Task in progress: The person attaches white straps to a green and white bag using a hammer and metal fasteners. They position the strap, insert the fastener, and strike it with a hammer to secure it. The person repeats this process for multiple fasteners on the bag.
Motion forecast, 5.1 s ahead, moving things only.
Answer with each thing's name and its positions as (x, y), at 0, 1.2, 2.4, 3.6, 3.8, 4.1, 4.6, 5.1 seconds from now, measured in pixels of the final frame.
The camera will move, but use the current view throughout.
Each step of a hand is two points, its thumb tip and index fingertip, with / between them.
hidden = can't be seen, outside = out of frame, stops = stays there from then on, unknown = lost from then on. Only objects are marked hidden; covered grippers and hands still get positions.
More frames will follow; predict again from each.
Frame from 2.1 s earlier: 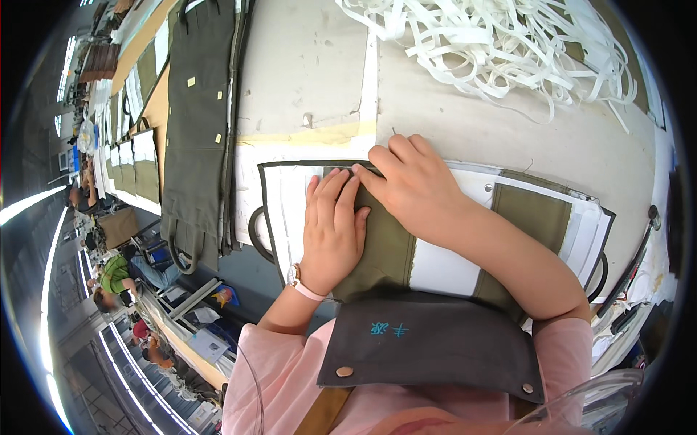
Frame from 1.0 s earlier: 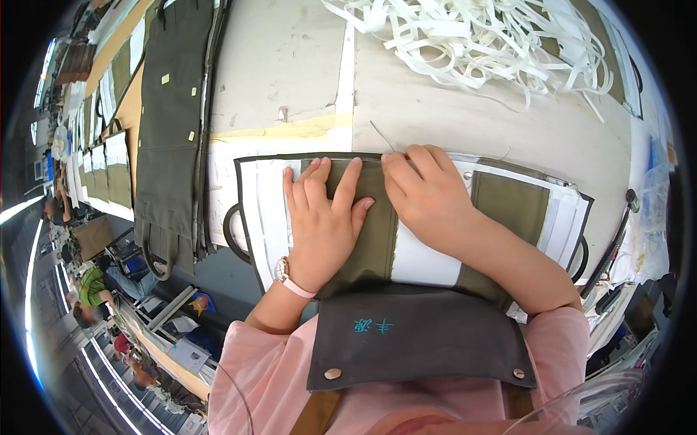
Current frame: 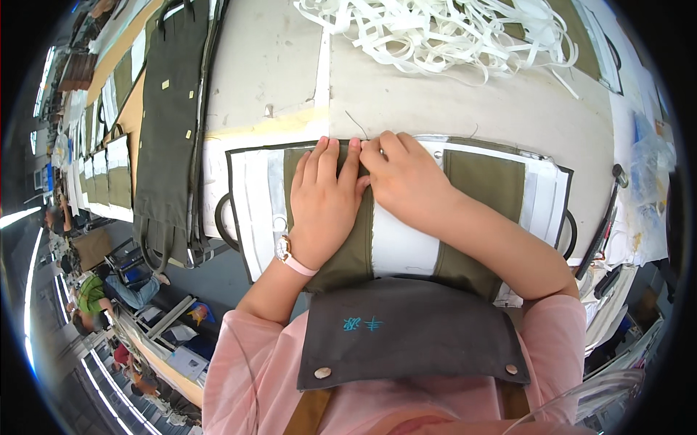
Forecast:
left hand: (360, 175)/(355, 143) (399, 173)/(397, 141) (224, 191)/(217, 182) (435, 183)/(458, 167) (436, 185)/(459, 166) (435, 186)/(461, 164) (432, 189)/(451, 159) (431, 190)/(452, 160)
right hand: (384, 176)/(371, 155) (437, 158)/(431, 154) (442, 147)/(432, 138) (479, 179)/(478, 165) (480, 175)/(480, 161) (482, 180)/(482, 165) (497, 178)/(499, 172) (497, 182)/(499, 168)

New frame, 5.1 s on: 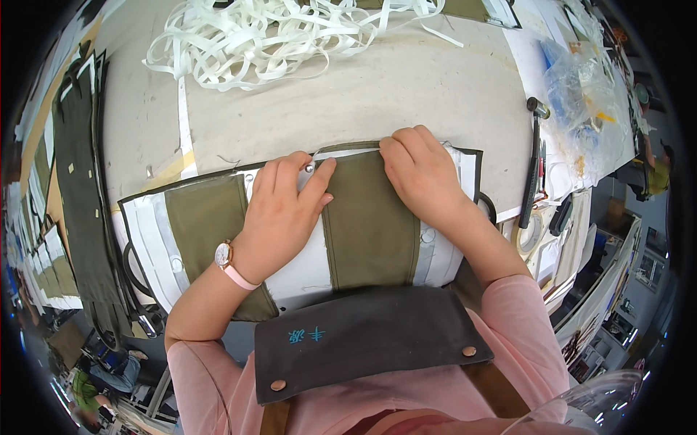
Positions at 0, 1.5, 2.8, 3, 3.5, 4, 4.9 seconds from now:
left hand: (320, 198)/(330, 160) (324, 203)/(341, 161) (310, 190)/(320, 157) (319, 192)/(323, 159) (325, 201)/(338, 169) (332, 199)/(341, 161) (347, 202)/(356, 160)
right hand: (392, 165)/(386, 149) (387, 168)/(373, 160) (354, 178)/(340, 163) (351, 180)/(344, 164) (377, 160)/(374, 154) (380, 182)/(377, 170) (404, 162)/(395, 154)

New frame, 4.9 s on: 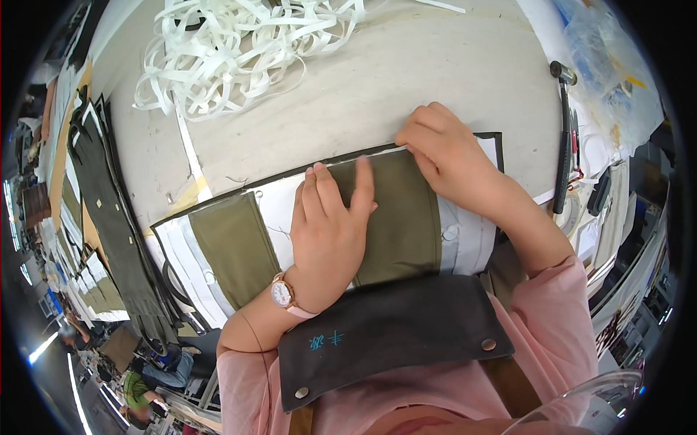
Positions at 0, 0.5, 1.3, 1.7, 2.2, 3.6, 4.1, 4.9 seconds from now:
green and white bag panel: (320, 234) (317, 236) (321, 234) (323, 233) (323, 229) (321, 222) (323, 221) (328, 217)
left hand: (364, 202)/(365, 159) (383, 196)/(387, 154) (399, 194)/(410, 149) (373, 190)/(373, 147) (413, 187)/(424, 146) (404, 179)/(426, 148) (426, 186)/(446, 143) (424, 178)/(439, 146)
right hand: (418, 153)/(406, 147) (415, 151)/(411, 145) (429, 148)/(425, 145) (434, 163)/(415, 145) (441, 133)/(435, 126) (464, 141)/(454, 131) (464, 149)/(456, 135) (470, 141)/(470, 129)

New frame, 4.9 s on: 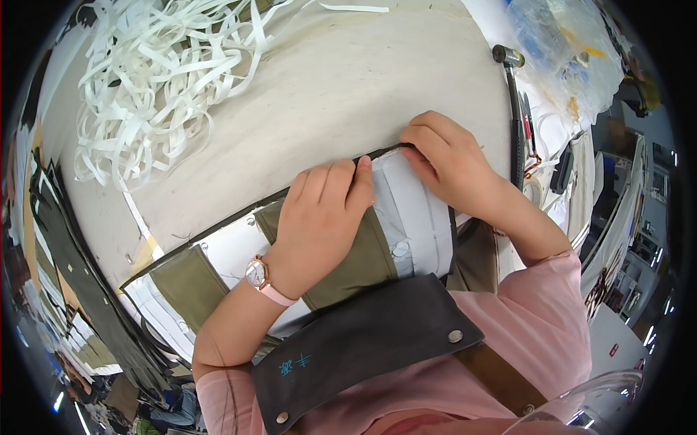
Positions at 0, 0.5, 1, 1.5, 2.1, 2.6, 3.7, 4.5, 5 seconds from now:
green and white bag panel: (272, 259) (278, 257) (279, 256) (279, 256) (281, 251) (293, 243) (296, 246) (295, 248) (301, 251)
black-handled metal hammer: (516, 116) (516, 116) (516, 116) (516, 116) (516, 116) (516, 116) (514, 117) (468, 142) (476, 131)
left hand: (364, 199)/(374, 165) (364, 199)/(385, 161) (374, 198)/(391, 154) (376, 202)/(392, 157) (374, 202)/(386, 161) (375, 205)/(382, 166) (376, 198)/(388, 159) (365, 194)/(366, 174) (361, 179)/(356, 151)
right hand: (409, 151)/(405, 141) (411, 161)/(406, 147) (405, 156)/(403, 148) (408, 162)/(403, 150) (424, 171)/(410, 154) (419, 188)/(411, 165) (512, 104)/(517, 85) (455, 142)/(469, 145) (527, 125)/(535, 126)

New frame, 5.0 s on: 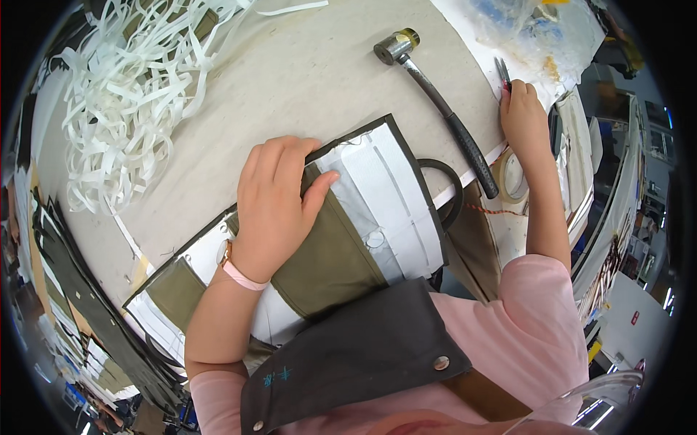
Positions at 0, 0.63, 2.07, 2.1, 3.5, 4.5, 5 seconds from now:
small thread snips: (506, 85) (395, 130) (368, 136) (369, 137) (367, 139) (360, 136) (361, 136)
left hand: (325, 174)/(313, 147) (326, 164)/(326, 145) (320, 162)/(323, 147) (319, 163)/(323, 147) (316, 164)/(320, 148) (323, 152)/(323, 146) (319, 148)/(322, 144)
right hand: (503, 92)/(512, 92) (392, 145)/(415, 129) (367, 148)/(389, 132) (369, 147)/(391, 132) (365, 152)/(387, 134) (356, 147)/(390, 135) (355, 148)/(392, 135)

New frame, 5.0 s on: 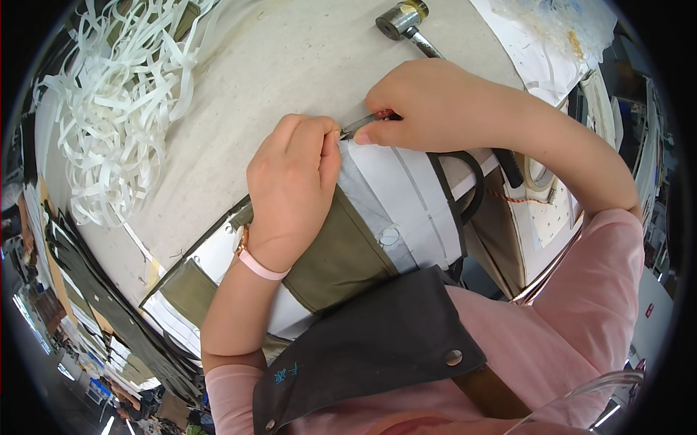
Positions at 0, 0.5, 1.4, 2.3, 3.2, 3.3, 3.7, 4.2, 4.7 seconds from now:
green and white bag panel: (285, 250) (283, 251) (274, 257) (262, 254) (263, 256) (263, 257) (270, 267) (268, 272) (265, 283)
black-handled metal hammer: (457, 82) (457, 82) (457, 82) (457, 82) (461, 75) (471, 68) (454, 125) (430, 110) (313, 140)
small thread snips: (370, 121) (371, 130) (516, 53) (516, 53) (516, 53) (516, 53) (516, 53) (516, 53) hidden
left hand: (324, 136)/(327, 132) (326, 135)/(327, 132) (328, 166)/(331, 134) (329, 188)/(343, 146) (324, 174)/(347, 141) (324, 169)/(349, 140) (312, 165)/(337, 150) (243, 262)/(236, 231) (239, 257)/(229, 237)
right hand: (364, 135)/(406, 119) (368, 145)/(411, 126) (359, 132)/(346, 124) (374, 142)/(352, 133) (449, 73)/(453, 48) (456, 62)/(459, 48) (420, 126)/(447, 120) (386, 124)/(428, 111) (238, 161)/(340, 143)

